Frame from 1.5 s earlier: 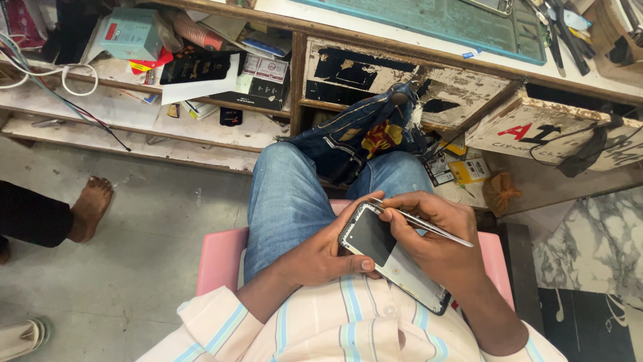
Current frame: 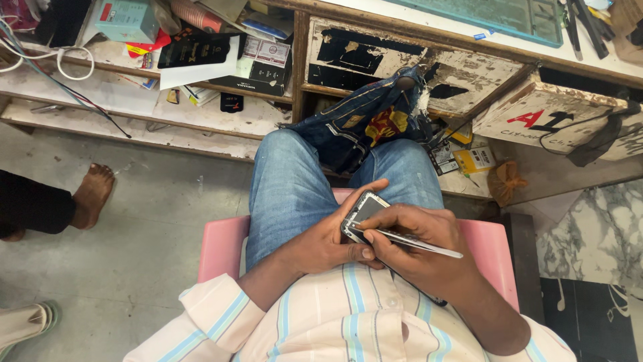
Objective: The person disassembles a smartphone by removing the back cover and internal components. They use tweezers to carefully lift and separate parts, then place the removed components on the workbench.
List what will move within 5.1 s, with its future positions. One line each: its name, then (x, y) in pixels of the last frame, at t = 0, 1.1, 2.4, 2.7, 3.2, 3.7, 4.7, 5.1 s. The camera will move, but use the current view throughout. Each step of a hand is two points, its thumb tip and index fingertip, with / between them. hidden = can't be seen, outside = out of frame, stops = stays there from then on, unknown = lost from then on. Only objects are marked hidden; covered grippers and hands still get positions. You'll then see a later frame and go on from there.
silver phone frame with black pad: (390, 246) (398, 249) (401, 243) (400, 242) (400, 239) (416, 238) (400, 223) (397, 225)
silver metal tweezers: (407, 241) (425, 250) (459, 291) (443, 278) (507, 275) (546, 267) (518, 241) (513, 240)
left hand: (372, 251)/(382, 183) (376, 266)/(385, 183) (373, 266)/(386, 189) (373, 271)/(385, 185) (369, 262)/(380, 183) (378, 290)/(373, 168) (383, 274)/(380, 175) (388, 272)/(386, 179)
right hand: (374, 234)/(370, 224) (390, 257)/(387, 246) (420, 290)/(418, 277) (411, 285)/(407, 257) (471, 254)/(464, 251) (464, 308)/(511, 251) (453, 276)/(495, 233) (452, 276)/(490, 230)

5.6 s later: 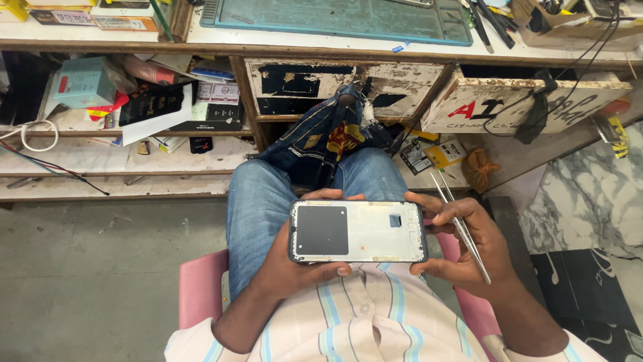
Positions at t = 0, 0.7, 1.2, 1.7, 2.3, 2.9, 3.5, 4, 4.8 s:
silver phone frame with black pad: (358, 231) (350, 231) (358, 236) (338, 265) (331, 260) (334, 259) (335, 259) (337, 264) (339, 265)
silver metal tweezers: (461, 226) (459, 225) (462, 209) (420, 196) (443, 209) (437, 223) (436, 224) (416, 223) (437, 231)
left hand: (353, 273)/(339, 198) (344, 269)/(333, 197) (350, 298)/(341, 201) (323, 202)/(377, 202) (313, 201)/(368, 193) (311, 199)/(364, 191) (313, 200)/(367, 193) (320, 208)/(372, 213) (316, 209)/(361, 192)
right hand: (418, 272)/(439, 222) (419, 272)/(439, 222) (425, 221)/(442, 202) (393, 205)/(386, 191) (411, 203)/(400, 189) (399, 215)/(395, 203) (395, 216)/(392, 205) (377, 215)/(374, 199) (394, 219)/(390, 204)

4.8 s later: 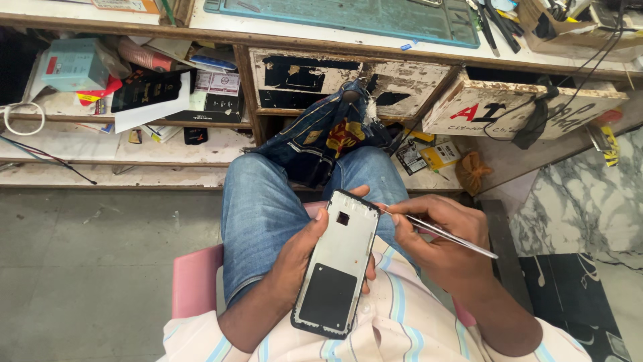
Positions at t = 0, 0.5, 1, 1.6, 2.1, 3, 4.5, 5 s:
silver phone frame with black pad: (338, 263) (341, 277) (339, 275) (339, 274) (331, 264) (342, 218) (349, 167) (350, 169)
silver metal tweezers: (438, 232) (410, 226) (414, 229) (451, 247) (498, 234) (417, 33) (430, 45) (430, 45)
left hand: (317, 207)/(361, 191) (331, 218)/(377, 251) (330, 216)/(376, 247) (328, 216)/(368, 197) (307, 201)/(359, 178) (337, 168)/(393, 183) (316, 168)/(313, 140) (318, 167)/(314, 141)
right hand: (394, 219)/(392, 204) (367, 218)/(365, 205) (372, 217)/(371, 201) (402, 238)/(402, 223) (462, 217)/(443, 200) (415, 47)/(440, 43) (395, 168)/(390, 164) (398, 169)/(393, 167)

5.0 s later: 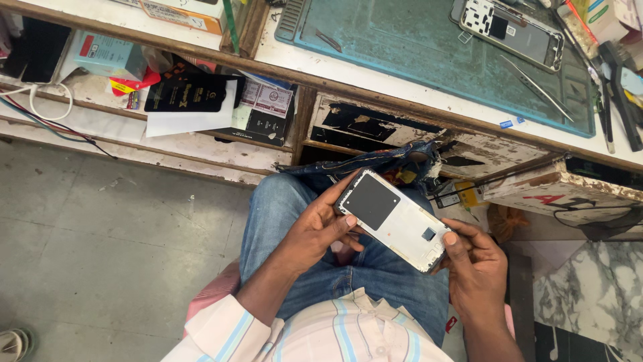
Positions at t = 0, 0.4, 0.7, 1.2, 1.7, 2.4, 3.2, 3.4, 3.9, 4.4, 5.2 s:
silver phone frame with black pad: (393, 220) (389, 222) (366, 228) (358, 215) (371, 220) (358, 220) (362, 225) (353, 234) (335, 241) (337, 254) (324, 247)
phone display panel with orange flex cable: hidden hidden hidden outside outside outside outside outside (440, 281) (404, 293) (406, 262)
left hand: (356, 217)/(357, 174) (361, 234)/(355, 171) (350, 253)/(362, 173) (347, 230)/(347, 166) (356, 229)/(361, 173) (341, 222)/(348, 178) (347, 224)/(354, 181) (336, 231)/(349, 186) (341, 231)/(361, 196) (356, 260)/(370, 222) (343, 242)/(352, 202)
right hand: (451, 236)/(443, 224) (446, 237)/(436, 224) (414, 231)/(401, 224) outside outside outside unknown

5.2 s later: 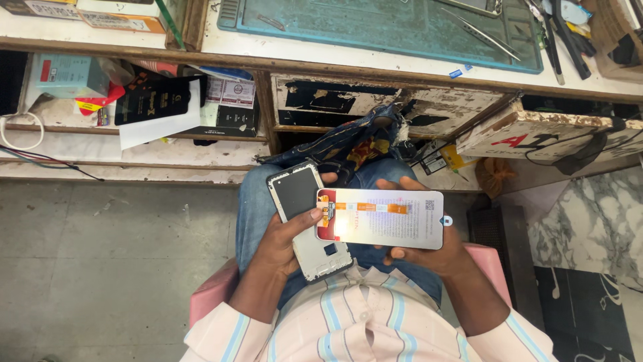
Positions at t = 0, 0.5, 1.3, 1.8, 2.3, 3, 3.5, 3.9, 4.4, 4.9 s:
silver phone frame with black pad: (306, 222) (301, 214) (296, 200) (326, 212) (328, 220) (333, 232) (332, 226) (315, 211) (305, 200) (311, 205)
phone display panel with orange flex cable: (380, 217) (421, 213) (400, 219) (364, 211) (354, 220) (337, 231) (335, 225) (318, 208) (309, 196) (311, 200)
left hand: (322, 213)/(328, 177) (260, 190)/(321, 167) (265, 208)/(298, 154) (319, 230)/(325, 173) (326, 236)/(327, 180) (332, 225)/(334, 193) (333, 218)/(331, 188) (305, 191)/(307, 176) (276, 174)/(296, 175) (296, 184)/(289, 169)
right hand: (393, 252)/(402, 182) (425, 249)/(418, 175) (393, 249)/(400, 181) (358, 231)/(369, 167) (349, 237)/(358, 173) (332, 246)/(338, 188) (328, 237)/(336, 205) (333, 267)/(329, 204) (354, 226)/(341, 199) (365, 229)/(346, 206)

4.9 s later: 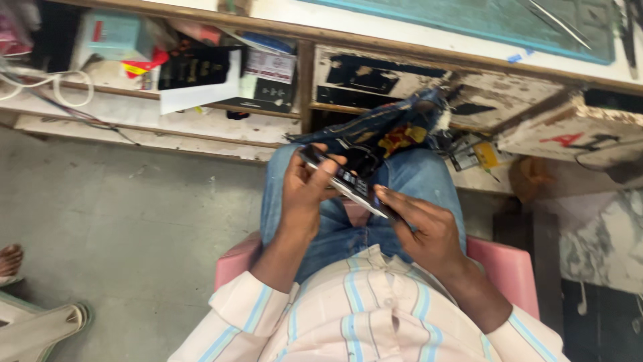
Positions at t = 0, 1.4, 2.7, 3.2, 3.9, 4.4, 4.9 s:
silver phone frame with black pad: (344, 185) (380, 199) (319, 109) (341, 34) outside outside outside
phone display panel with orange flex cable: (348, 179) (395, 202) (550, 183) (590, 190) (593, 196) (579, 193) (560, 191)
left hand: (331, 162)/(324, 147) (419, 211)/(380, 138) (302, 141)/(277, 43) (327, 61)/outside outside outside outside
right hand: (397, 214)/(381, 189) (383, 249)/(372, 205) (493, 230)/(506, 161) (523, 237)/(536, 164) (528, 242)/(544, 168) (520, 238)/(528, 168) (507, 239)/(514, 168)

